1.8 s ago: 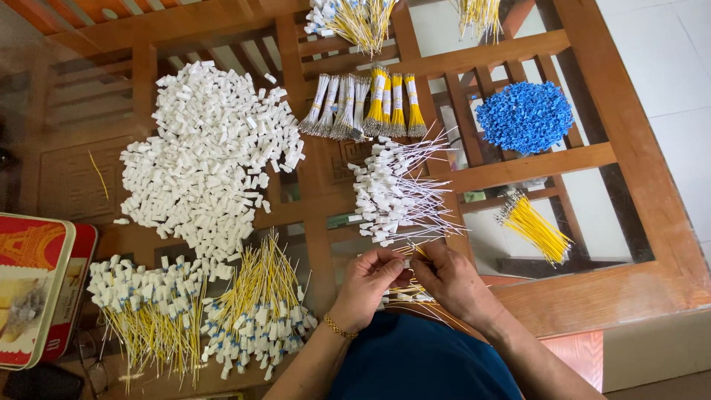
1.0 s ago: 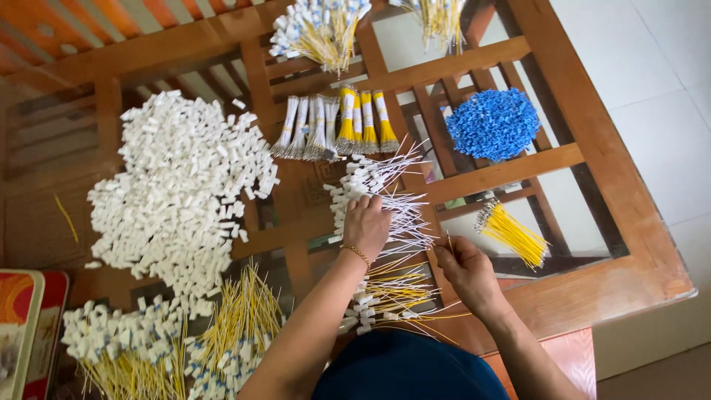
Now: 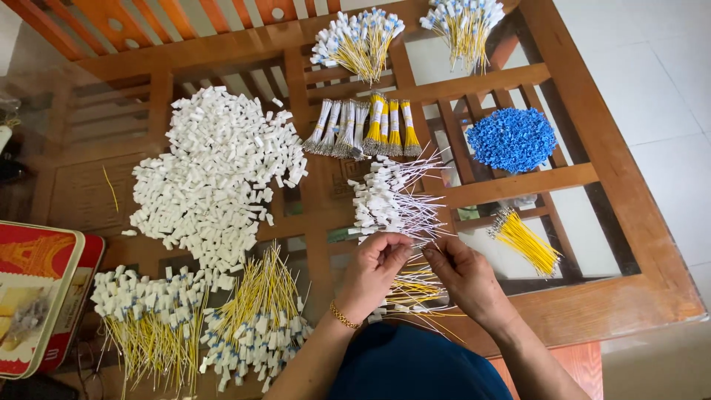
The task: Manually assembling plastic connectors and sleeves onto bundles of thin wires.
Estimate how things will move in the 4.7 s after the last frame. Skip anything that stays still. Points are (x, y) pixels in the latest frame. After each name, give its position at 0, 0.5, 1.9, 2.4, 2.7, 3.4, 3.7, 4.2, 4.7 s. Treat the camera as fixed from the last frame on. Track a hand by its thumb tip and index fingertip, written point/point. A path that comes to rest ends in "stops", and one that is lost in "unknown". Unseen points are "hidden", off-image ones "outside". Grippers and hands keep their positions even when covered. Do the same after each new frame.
small bunch of yellow wires: (439, 248) (445, 259) (430, 262) (438, 262) (463, 246) (440, 253) (425, 259) (436, 264) (439, 263)
white wire with connector: (414, 246) (420, 258) (414, 267) (387, 277) hidden hidden hidden hidden hidden
white wire with connector: hidden hidden hidden hidden hidden (390, 241) (410, 256) (413, 264) (411, 266)
left hand: (412, 248)/(414, 245) (420, 260)/(422, 257) (412, 268)/(413, 258) (390, 284)/(390, 276) (379, 258)/(377, 249) (383, 243)/(384, 237) (411, 259)/(412, 253) (413, 264)/(416, 262) (400, 256)/(409, 261)
right hand: (428, 255)/(427, 258) (430, 265)/(428, 262) (420, 273)/(425, 268) (432, 268)/(425, 269) (455, 252)/(454, 251) (431, 257)/(432, 255) (422, 267)/(422, 262) (425, 274)/(426, 270) (429, 276)/(431, 272)

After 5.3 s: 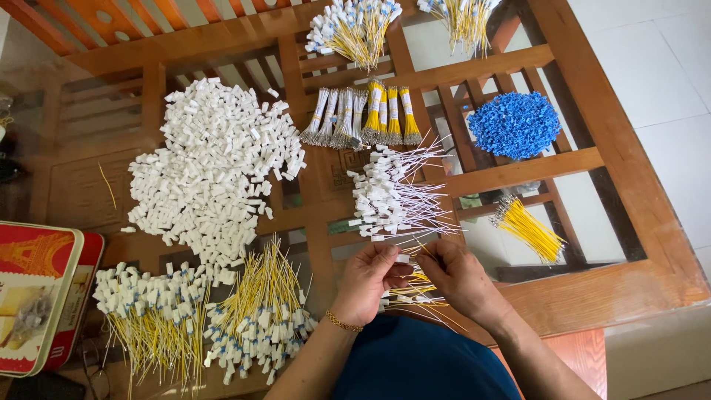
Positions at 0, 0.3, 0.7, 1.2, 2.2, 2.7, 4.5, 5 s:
small bunch of yellow wires: (428, 252) (413, 258) (405, 269) (416, 258) (432, 245) (423, 252) hidden hidden
white wire with connector: (403, 258) (395, 264) (391, 275) (380, 261) hidden hidden hidden hidden
white wire with connector: hidden hidden hidden hidden (397, 238) (401, 252) (387, 261) hidden
left hand: (394, 248)/(398, 252) (385, 255)/(389, 261) (381, 272)/(385, 273) (386, 268)/(383, 268) (396, 244)/(395, 237) (395, 254)/(398, 245) (391, 270)/(393, 265) (378, 248)/(375, 237)
right hand: (420, 263)/(421, 262) (408, 270)/(410, 268) (405, 280)/(407, 276) (409, 264)/(406, 261) (423, 253)/(425, 246) (417, 255)/(420, 250) (500, 223)/(511, 222) (513, 222)/(525, 218)

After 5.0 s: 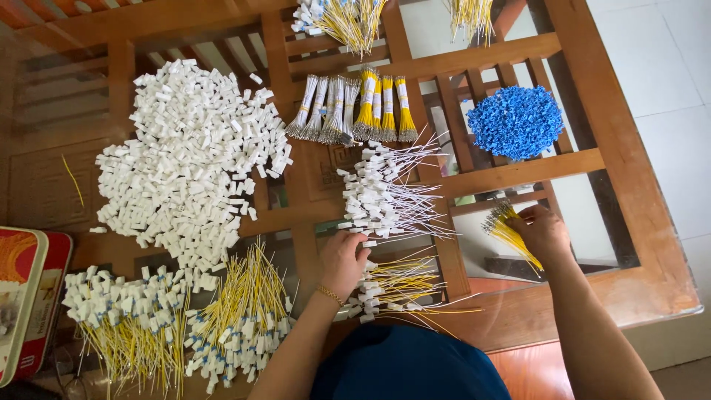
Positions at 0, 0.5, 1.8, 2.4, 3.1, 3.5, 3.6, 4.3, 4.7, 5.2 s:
small bunch of yellow wires: hidden (548, 189) (443, 253) (444, 254) (436, 256) (424, 261) (420, 262) (484, 216) (441, 241) (436, 254)
white wire with connector: (370, 243) (371, 239) (415, 261) (407, 261) (408, 264) (406, 270) (403, 272) hidden hidden hidden
white wire with connector: hidden hidden hidden hidden hidden hidden hidden hidden (363, 234) (415, 254)
left hand: (369, 251)/(366, 240) (375, 247)/(372, 239) (411, 266)/(414, 261) (397, 266)/(403, 252) (399, 269)/(404, 253) (399, 274)/(402, 261) (396, 276)/(401, 263) (371, 257)/(370, 248) (363, 242)/(360, 236) (411, 257)/(413, 252)
right hand: (508, 224)/(521, 219) (546, 198)/(548, 196) (427, 267)/(424, 265) (430, 270)/(431, 268) (426, 271)/(430, 273) (422, 273)/(426, 275) (419, 274)/(426, 279) (477, 227)/(469, 228) (433, 250)/(434, 246) (422, 266)/(423, 262)

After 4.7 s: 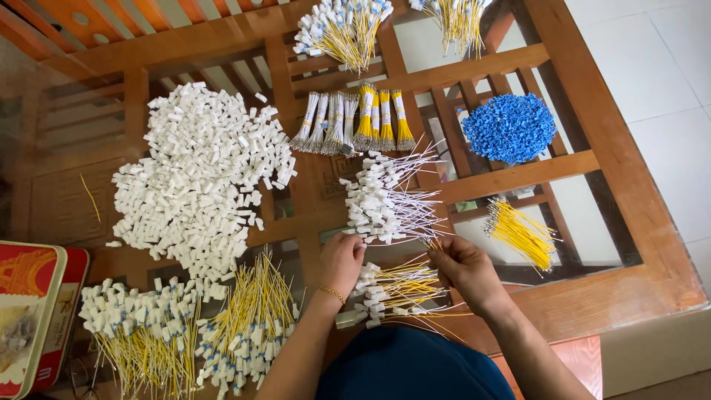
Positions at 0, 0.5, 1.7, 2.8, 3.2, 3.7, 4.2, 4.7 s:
small bunch of yellow wires: (437, 244) (431, 257) (438, 253) (436, 251) (430, 252) (410, 267) (480, 227) (459, 237)
white wire with connector: (363, 242) (410, 256) (405, 257) (405, 258) (402, 261) (394, 277) hidden hidden
left hand: (363, 250)/(360, 244) (406, 259)/(407, 254) (396, 258)/(402, 250) (396, 258)/(404, 252) (392, 261)/(400, 254) (386, 278)/(390, 273) (390, 239)/(389, 234) (380, 209)/(384, 202)
right hand: (429, 254)/(430, 250) (418, 269)/(419, 265) (424, 267)/(422, 264) (423, 268)/(431, 267) (424, 269)/(428, 272) (410, 275)/(407, 272) (469, 233)/(469, 230) (451, 243)/(448, 248)

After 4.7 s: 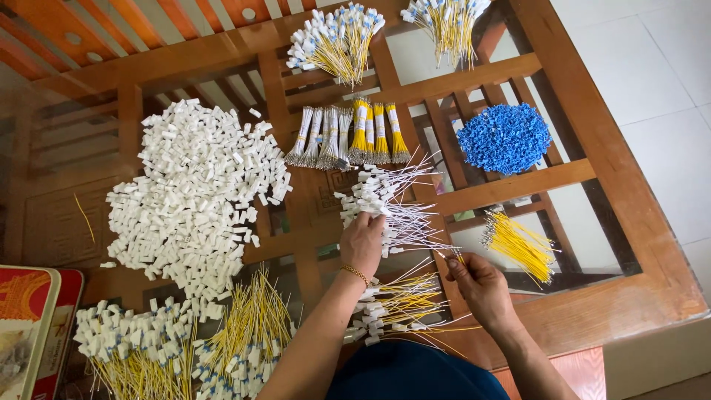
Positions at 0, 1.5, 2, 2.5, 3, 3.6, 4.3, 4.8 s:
small bunch of yellow wires: (459, 258) (462, 262) (456, 273) (452, 279) (440, 278) (433, 269) (450, 254) (442, 269)
white wire with connector: hidden (387, 236) (413, 273) (413, 281) (413, 286) (387, 291) hidden hidden
white wire with connector: hidden hidden hidden hidden hidden hidden (367, 228) (395, 263)
left hand: (379, 228)/(382, 221) (394, 243)/(395, 231) (400, 282)/(399, 265) (403, 289)/(402, 271) (403, 292)/(402, 274) (385, 297)/(389, 283) (365, 236)/(367, 229) (395, 269)/(395, 263)
right hand: (450, 264)/(448, 269) (447, 275)/(458, 283) (443, 289)/(447, 279) (442, 294)/(448, 287) (433, 294)/(442, 295) (428, 278)/(424, 277) (434, 265)/(436, 263) (431, 277)/(428, 279)

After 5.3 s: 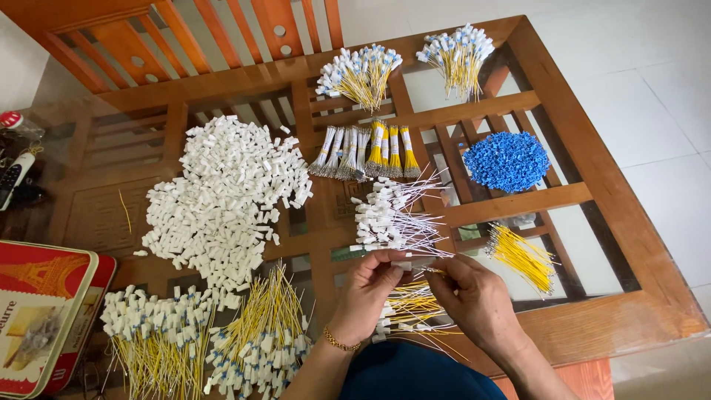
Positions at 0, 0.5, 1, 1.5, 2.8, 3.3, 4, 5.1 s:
small bunch of yellow wires: (437, 271) (442, 271) (440, 264) (421, 270) (448, 247) (446, 254) (447, 278) (417, 275)
white wire with connector: hidden hidden hidden hidden hidden (408, 245) (420, 274) (391, 283)
left hand: (402, 273)/(407, 260) (400, 274)/(403, 260) (400, 275)/(402, 261) (398, 281)/(399, 271) (390, 229)/(392, 226) (408, 248)/(411, 239) (420, 282)/(426, 264) (388, 290)/(388, 280)
right hand: (433, 281)/(434, 273) (434, 284)/(433, 278) (431, 282)/(434, 280) (418, 282)/(418, 279) (442, 251)/(444, 254) (433, 262)/(438, 260) (439, 289)/(439, 284) (417, 280)/(420, 283)

